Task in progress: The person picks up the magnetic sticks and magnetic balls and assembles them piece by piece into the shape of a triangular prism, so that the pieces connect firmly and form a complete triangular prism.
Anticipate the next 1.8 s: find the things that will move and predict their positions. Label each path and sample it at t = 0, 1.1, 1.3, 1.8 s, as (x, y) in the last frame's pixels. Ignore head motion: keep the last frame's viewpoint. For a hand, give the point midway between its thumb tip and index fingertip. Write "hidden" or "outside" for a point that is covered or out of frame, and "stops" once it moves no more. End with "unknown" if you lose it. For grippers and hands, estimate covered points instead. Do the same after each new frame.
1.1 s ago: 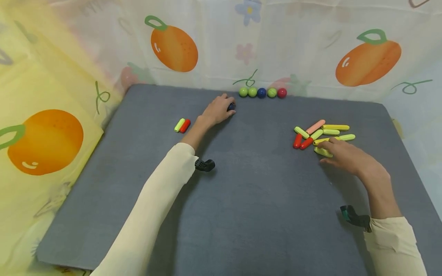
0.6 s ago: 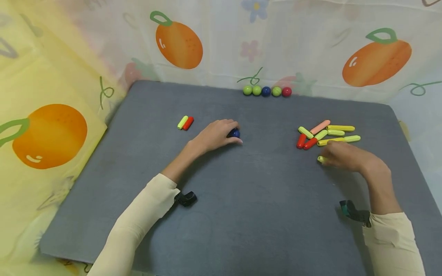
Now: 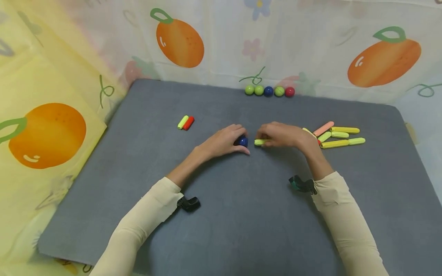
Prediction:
right hand: (255, 144) (255, 149) (257, 136) (282, 98)

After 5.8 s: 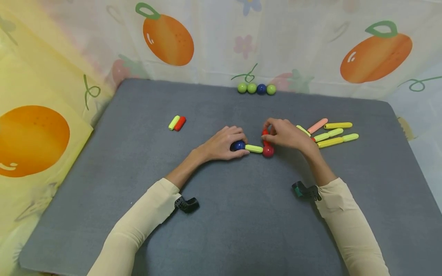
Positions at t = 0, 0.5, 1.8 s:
green magnetic ball: (271, 90) (271, 90) (276, 108)
right hand: (259, 135) (261, 137) (268, 108)

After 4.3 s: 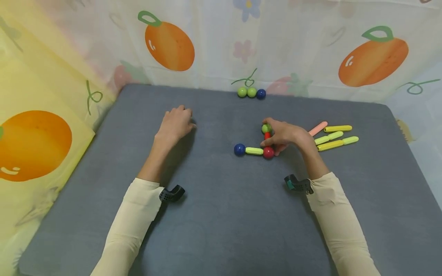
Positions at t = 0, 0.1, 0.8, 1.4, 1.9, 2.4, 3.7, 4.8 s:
short red magnetic stick: (267, 138) (267, 138) (268, 138) (267, 139) (267, 138) (258, 139) (261, 136) (261, 136)
green magnetic ball: (266, 128) (266, 128) (266, 129) (265, 128) (265, 128) (250, 129) (255, 126) (255, 126)
short red magnetic stick: (187, 126) (188, 126) (198, 124) (242, 138) (245, 138) (246, 140) (248, 135) (248, 135)
short lime magnetic stick: (305, 135) (305, 135) (305, 135) (305, 135) (305, 135) (305, 135) (305, 135) (271, 123)
left hand: (190, 122) (188, 123) (198, 124) (238, 135) (240, 136) (241, 137) (236, 151) (237, 149)
right hand: (256, 133) (256, 133) (257, 133) (256, 134) (255, 132) (248, 135) (287, 123) (267, 126)

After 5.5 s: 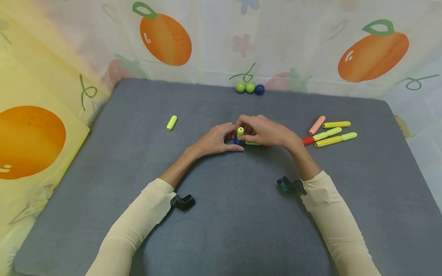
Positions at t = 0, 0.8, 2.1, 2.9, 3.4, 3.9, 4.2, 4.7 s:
short red magnetic stick: (308, 140) (308, 140) (297, 128) (273, 133) stops
right hand: (235, 134) (246, 130) (293, 129) (267, 135) (266, 138) (265, 138) (265, 139) (263, 100)

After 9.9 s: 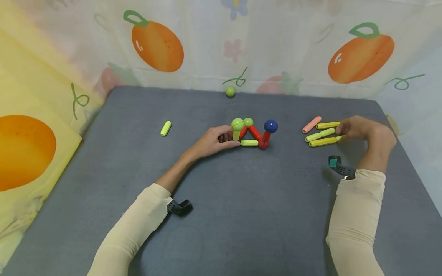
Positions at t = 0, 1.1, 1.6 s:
short lime magnetic stick: (342, 138) (344, 145) (323, 113)
right hand: (335, 139) (339, 147) (315, 118)

